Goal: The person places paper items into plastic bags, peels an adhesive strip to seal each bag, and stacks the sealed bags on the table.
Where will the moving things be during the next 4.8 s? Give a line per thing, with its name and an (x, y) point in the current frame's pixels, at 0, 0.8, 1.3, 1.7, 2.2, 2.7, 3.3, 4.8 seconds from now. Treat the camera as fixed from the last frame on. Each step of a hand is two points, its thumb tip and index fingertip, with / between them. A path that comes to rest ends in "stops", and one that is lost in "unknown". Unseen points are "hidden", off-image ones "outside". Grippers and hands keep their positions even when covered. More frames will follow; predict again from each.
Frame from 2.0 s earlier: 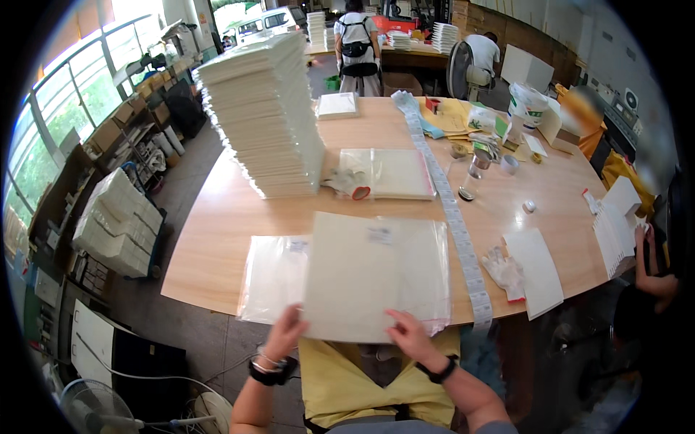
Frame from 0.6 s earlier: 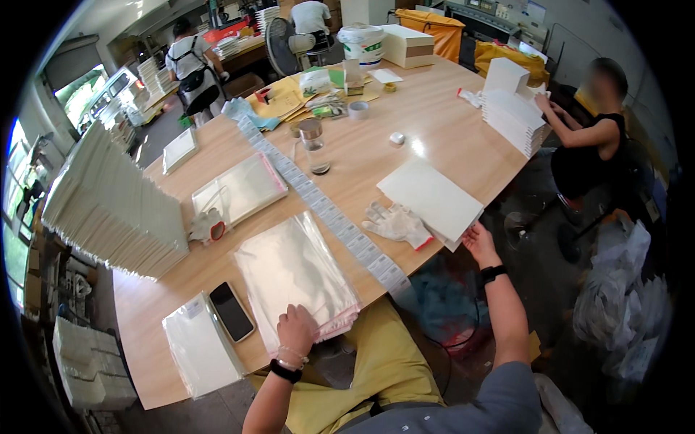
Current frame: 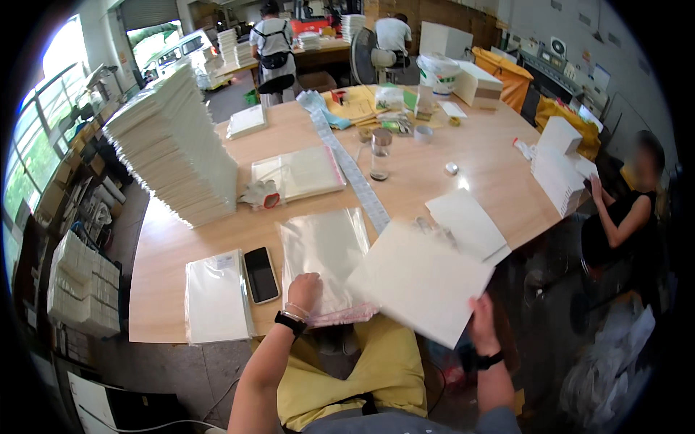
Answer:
white paper item: (421, 281) (379, 306) (374, 316) (356, 279) (353, 279) (352, 280) (354, 279) (349, 288)
clear plastic bag: (324, 258) (323, 260) (362, 299) (355, 280) (353, 280) (352, 282) (354, 282) (349, 288)
long strip of sticker labels: (357, 181) (357, 181) (357, 181) (357, 181) (357, 181) (357, 181) (357, 181) (368, 199)
left hand: (318, 282)/(317, 281) (323, 297)/(330, 303) (373, 340)/(379, 332) (368, 342)/(369, 336) (332, 345)/(343, 346) (324, 345)/(329, 345) (334, 344)/(336, 338) (412, 296)/(405, 307)
right hand: (472, 299)/(467, 290) (429, 327)/(425, 324) (409, 352)/(406, 350) (380, 323)/(375, 317) (339, 349)/(341, 345) (476, 340)/(475, 336) (409, 316)/(409, 315) (439, 302)/(438, 297)

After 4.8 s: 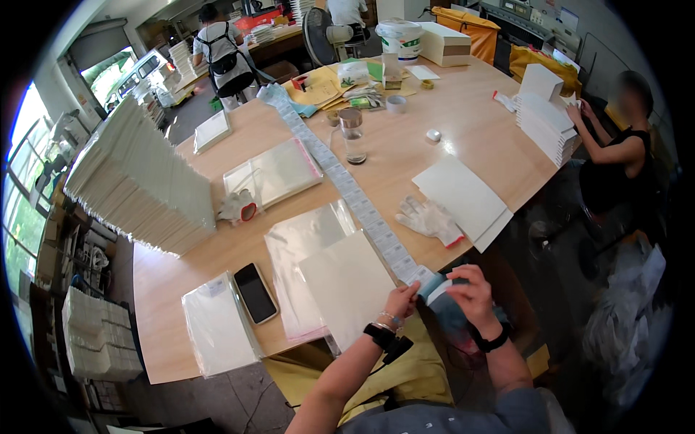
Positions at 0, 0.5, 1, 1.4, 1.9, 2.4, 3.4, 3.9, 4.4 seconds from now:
white paper item: (347, 286) (356, 293) (354, 290) (219, 311) (221, 322) stops
clear plastic bag: (347, 286) (356, 293) (354, 290) (219, 311) (221, 322) stops
white paper item: (462, 199) (462, 199) (462, 199) (462, 199) (462, 199) (464, 193) (397, 323) (388, 303) (382, 301)
clear plastic bag: hidden hidden (326, 265) (326, 265) (326, 265) (326, 265) (318, 255) (317, 259) (360, 282)
small white sticker label: (438, 291) (355, 251) (353, 246) (226, 259) (217, 284) stops
left hand: (416, 282)/(411, 295) (331, 349)/(328, 345) (346, 341)/(340, 328) (209, 360)/(200, 347) (198, 367)/(182, 361) (301, 334)/(302, 326) (318, 292)/(315, 291) (321, 299)/(325, 302) (386, 331)/(386, 322)
right hand: (445, 289)/(443, 285) (358, 240)/(359, 236) (406, 293)/(404, 281) (269, 342)/(260, 326) (305, 321)/(297, 311) (479, 241)/(483, 227) (462, 320)/(454, 318) (432, 332)/(430, 331) (406, 342)/(397, 341)

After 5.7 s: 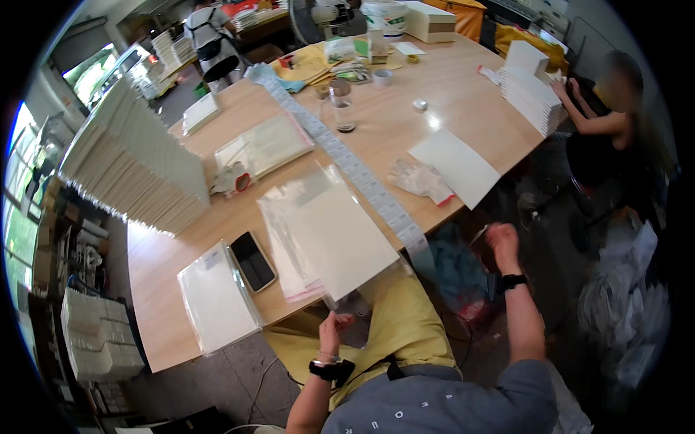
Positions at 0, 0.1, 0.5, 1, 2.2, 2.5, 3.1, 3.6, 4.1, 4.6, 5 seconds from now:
white paper item: (343, 239) (344, 241) (336, 240) (340, 250) (342, 255) (348, 259) (349, 259) (228, 278) (217, 295) stops
clear plastic bag: (343, 241) (345, 243) (337, 242) (340, 250) (342, 255) (348, 259) (349, 259) (228, 278) (217, 295) stops
white paper item: (456, 167) (456, 167) (456, 167) (456, 167) (456, 167) (456, 167) (456, 167) (456, 167) (456, 167) (456, 167) (468, 154)
long strip of sticker labels: (349, 163) (349, 163) (349, 163) (349, 163) (338, 152) stops
small white sticker label: hidden hidden hidden hidden (413, 235) (352, 219) (341, 217) (226, 230) (212, 259) stops
left hand: (332, 313)/(343, 319) (332, 316)/(335, 317) (337, 314)/(339, 305) (329, 304)/(328, 310) (403, 248)/(404, 256) (324, 317)/(322, 311) (345, 312)/(340, 304) (218, 336)/(210, 324) (209, 342)/(199, 333) (325, 287)/(321, 272) (322, 265)/(319, 264)
right hand: (496, 240)/(497, 241) (472, 277)/(471, 274) (404, 267)/(398, 265) (396, 262)/(402, 259) (419, 225)/(419, 220) (359, 207)/(358, 205) (380, 224)/(382, 215) (280, 302)/(270, 287) (255, 313)/(245, 301) (495, 198)/(489, 201) (503, 174)/(499, 173)

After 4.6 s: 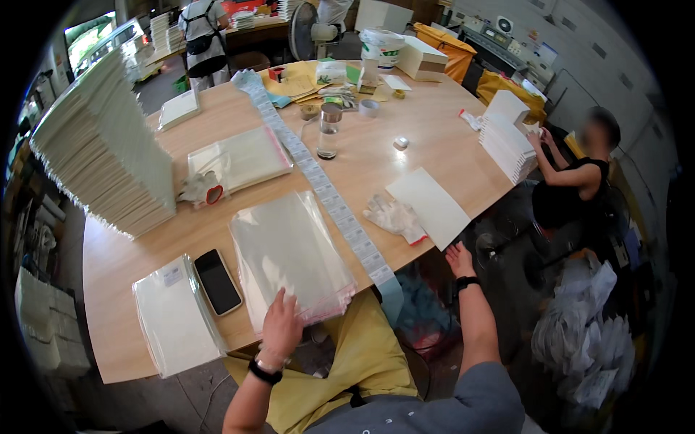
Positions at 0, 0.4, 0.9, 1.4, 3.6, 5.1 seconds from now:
white paper item: (430, 206) (442, 197) (355, 317) (355, 300) (306, 272) (321, 282)
clear plastic bag: (290, 258) (290, 258) (285, 251) (287, 254) (307, 275) (321, 282)
left hand: (292, 318)/(290, 303) (287, 294)/(285, 292) (279, 291)/(275, 286) (296, 297)/(298, 294) (289, 344)/(296, 344) (330, 323)/(328, 320)
right hand: (460, 240)/(453, 242) (471, 218)/(468, 217) (409, 316)/(401, 310) (397, 325)/(395, 324) (448, 310)/(447, 305) (391, 282)/(391, 274)

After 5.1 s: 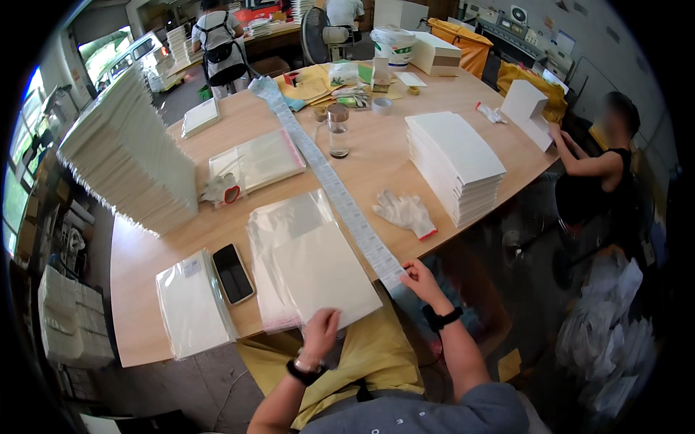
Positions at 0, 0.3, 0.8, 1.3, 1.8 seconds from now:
white paper item: (332, 276) (327, 278) (327, 278) (329, 289) (318, 281)
clear plastic bag: (332, 276) (327, 278) (327, 278) (329, 289) (318, 281)
small white sticker label: hidden (399, 282) (379, 253) (326, 244) (315, 240)
left hand: (337, 315)/(336, 311) (387, 275)/(379, 285) (367, 287)/(364, 282) (315, 343)/(314, 342) (295, 330)/(289, 315)
right hand: (402, 277)/(403, 269) (412, 284)/(406, 267) (390, 251)/(387, 246) (328, 239)/(328, 224) (370, 300)/(364, 280)

